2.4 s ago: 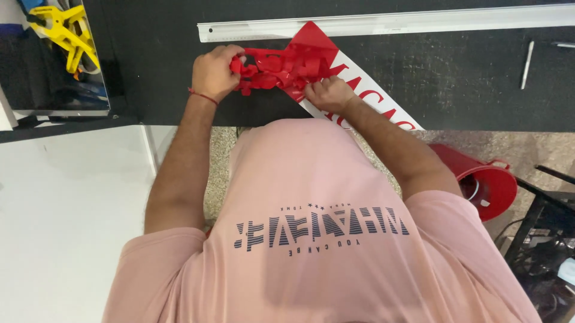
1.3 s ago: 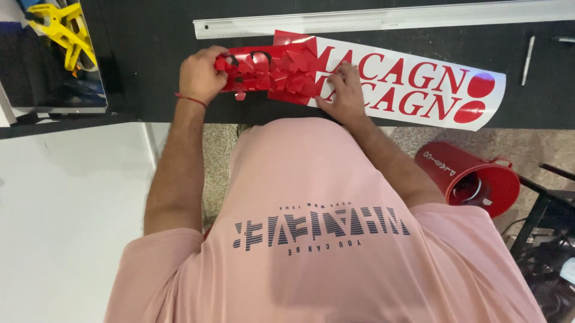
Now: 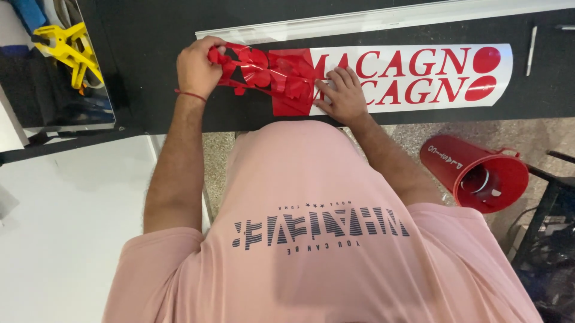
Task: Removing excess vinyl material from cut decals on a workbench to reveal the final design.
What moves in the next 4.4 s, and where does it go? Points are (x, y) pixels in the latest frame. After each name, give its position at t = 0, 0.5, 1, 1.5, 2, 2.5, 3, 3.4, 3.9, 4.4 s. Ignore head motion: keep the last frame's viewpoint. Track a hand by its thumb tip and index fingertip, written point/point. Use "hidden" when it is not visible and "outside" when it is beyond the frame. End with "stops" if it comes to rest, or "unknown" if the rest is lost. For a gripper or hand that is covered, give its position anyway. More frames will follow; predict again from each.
white decal sheet with red MACAGNO lettering: (395, 79) (397, 78) (399, 77) (400, 64) (398, 65) (397, 65) (402, 61) (407, 49) (400, 46) (401, 50)
large piece of excess red vinyl: (261, 72) (265, 70) (250, 68) (243, 75) (241, 78) (237, 82) (245, 93) (245, 98) (247, 103) (249, 102)
left hand: (218, 51)/(225, 46) (223, 59)/(234, 45) (194, 43)/(199, 38) (187, 57)/(192, 55) (184, 59)/(189, 56) (186, 69)/(191, 60) (195, 89)/(199, 87) (191, 98)/(196, 95) (199, 107)/(203, 104) (203, 104)/(207, 101)
right hand: (312, 100)/(317, 80) (313, 103)/(314, 77) (312, 103)/(319, 72) (309, 98)/(309, 83) (297, 99)/(308, 75) (299, 95)/(305, 67) (299, 97)/(299, 60) (302, 97)/(298, 58) (303, 94)/(302, 64) (303, 95)/(299, 57)

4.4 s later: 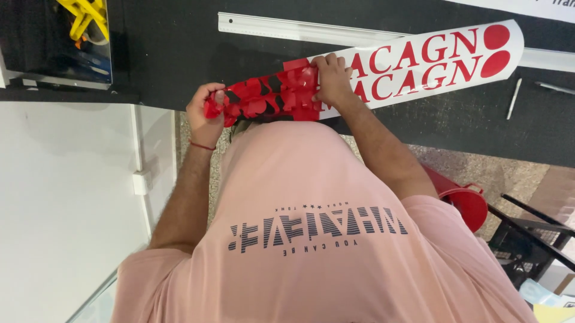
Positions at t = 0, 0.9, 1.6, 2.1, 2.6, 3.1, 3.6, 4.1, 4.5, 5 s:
white decal sheet with red MACAGNO lettering: (406, 69) (397, 78) (395, 81) (398, 81) (400, 80) (397, 81) (393, 81) (384, 86) (377, 85) (378, 86)
large piece of excess red vinyl: (264, 95) (258, 98) (268, 100) (289, 95) (289, 97) (282, 99) (286, 112) (248, 123) (219, 116) (339, 116)
left hand: (220, 90)/(224, 88) (210, 97)/(214, 94) (254, 98)/(261, 109) (293, 83)/(306, 54) (290, 74)/(293, 71) (273, 96)/(271, 95) (290, 114)/(290, 83) (242, 134)/(244, 125) (224, 127)/(217, 122) (318, 144)/(346, 116)
right hand: (311, 99)/(312, 63) (301, 95)/(315, 59) (298, 90)/(310, 55) (300, 94)/(310, 54) (304, 93)/(312, 55) (304, 101)/(310, 55) (302, 100)/(309, 55) (305, 109)/(310, 60) (350, 101)/(372, 76) (349, 128)/(337, 91)

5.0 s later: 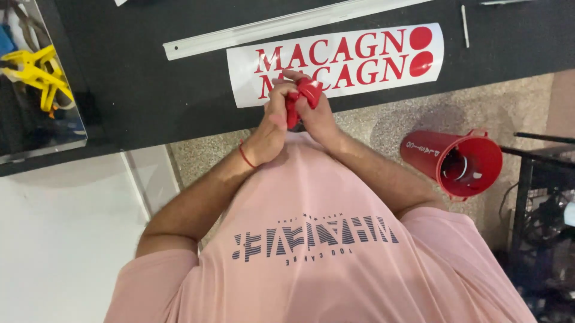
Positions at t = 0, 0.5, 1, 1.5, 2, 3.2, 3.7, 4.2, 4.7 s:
large piece of excess red vinyl: (302, 99) (299, 126) (349, 134) (421, 139) (498, 145) (530, 157) hidden hidden hidden
slim silver craft knife: (465, 26) (465, 26) (465, 26) (465, 26) (465, 26) (465, 26) (465, 26) (411, 47) (329, 49)
left hand: (269, 121)/(297, 92) (332, 192)/(318, 130) (372, 111)/(367, 132) (520, 191)/outside outside (419, 123)/(416, 116) (326, 119)/(328, 108) (306, 76)/(299, 61) (307, 84)/(298, 64)
right hand: (299, 100)/(284, 70) (327, 125)/(307, 116) (363, 169)/(375, 71) outside outside (505, 135)/(507, 128) (457, 29)/(465, 24) (403, 50)/(413, 39) (315, 44)/(323, 48)

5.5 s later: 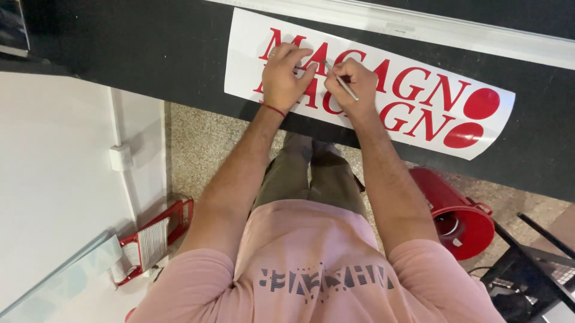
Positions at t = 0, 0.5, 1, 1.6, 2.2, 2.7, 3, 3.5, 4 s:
slim silver craft knife: (343, 83) (341, 84) (345, 83) (360, 84) (335, 115) (336, 116) (336, 114) (338, 111) (402, 108)
left hand: (315, 64)/(312, 52) (316, 62)/(315, 53) (317, 63)/(316, 55) (302, 81)/(304, 82) (308, 105)/(305, 94) (308, 104)/(304, 92) (307, 101)/(304, 92) (303, 93)/(303, 91) (300, 86)/(302, 88)
right hand: (329, 71)/(334, 78) (326, 72)/(330, 81) (328, 70)/(335, 81) (340, 69)/(348, 70) (318, 107)/(326, 114) (322, 104)/(329, 113) (318, 105)/(326, 112) (319, 102)/(328, 108) (387, 91)/(390, 97)

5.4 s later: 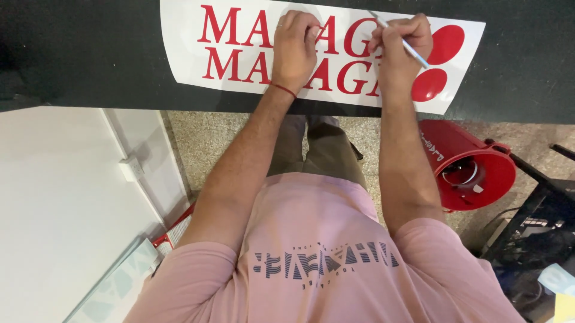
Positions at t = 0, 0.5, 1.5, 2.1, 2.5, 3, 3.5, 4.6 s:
slim silver craft knife: (404, 43) (352, 96) (361, 88) (450, 94) (446, 94) (450, 93) (459, 90) (443, 122)
small red oval vinyl scraps: hidden hidden hidden hidden hidden hidden (438, 42) (397, 136)
left hand: (316, 27)/(316, 27) (318, 73)/(316, 71) (320, 67)/(317, 65) (368, 68)/(371, 57) (411, 75)/(422, 59) (424, 62)/(432, 47) (432, 52)/(428, 49) (400, 124)/(413, 98)
right hand: (391, 21)/(394, 31) (338, 85)/(341, 91) (340, 78)/(349, 83) (441, 75)/(446, 82) (439, 76)/(445, 83) (441, 76)/(444, 82) (446, 70)/(451, 79) (429, 107)/(434, 116)

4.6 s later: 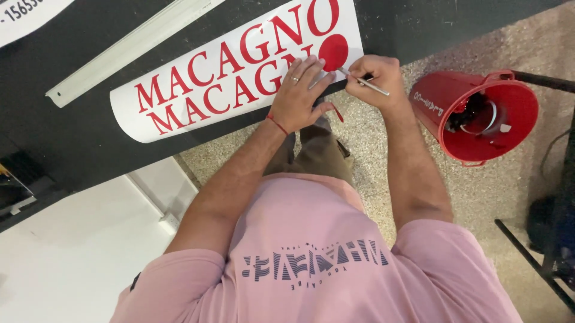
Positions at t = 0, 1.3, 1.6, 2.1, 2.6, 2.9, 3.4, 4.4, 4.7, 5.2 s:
slim silver craft knife: (368, 84) (376, 70) (390, 55) (354, 171) (460, 225) (527, 237) (551, 209) (418, 115) (380, 60) outside
small red oval vinyl scraps: (338, 114) (317, 34) (272, 67) (315, 163) (437, 211) (514, 230) hidden hidden hidden hidden
left hand: (335, 103)/(334, 74) (309, 35)/(308, 32) (260, 68)/(264, 63) (313, 157)/(316, 154) (445, 227)/(444, 224) (526, 249)/(541, 237) (528, 210)/(539, 201) (272, 153)/(264, 136) (222, 143)/(197, 123) (228, 121)/(201, 107)
right hand: (349, 76)/(356, 83) (355, 56)/(358, 62) (388, 37)/(380, 40) (318, 163)/(328, 148) (444, 200)/(453, 193) (504, 220)/(522, 213) (543, 199)/(553, 195) (414, 130)/(399, 103) (372, 85)/(361, 49) (385, 6)/outside

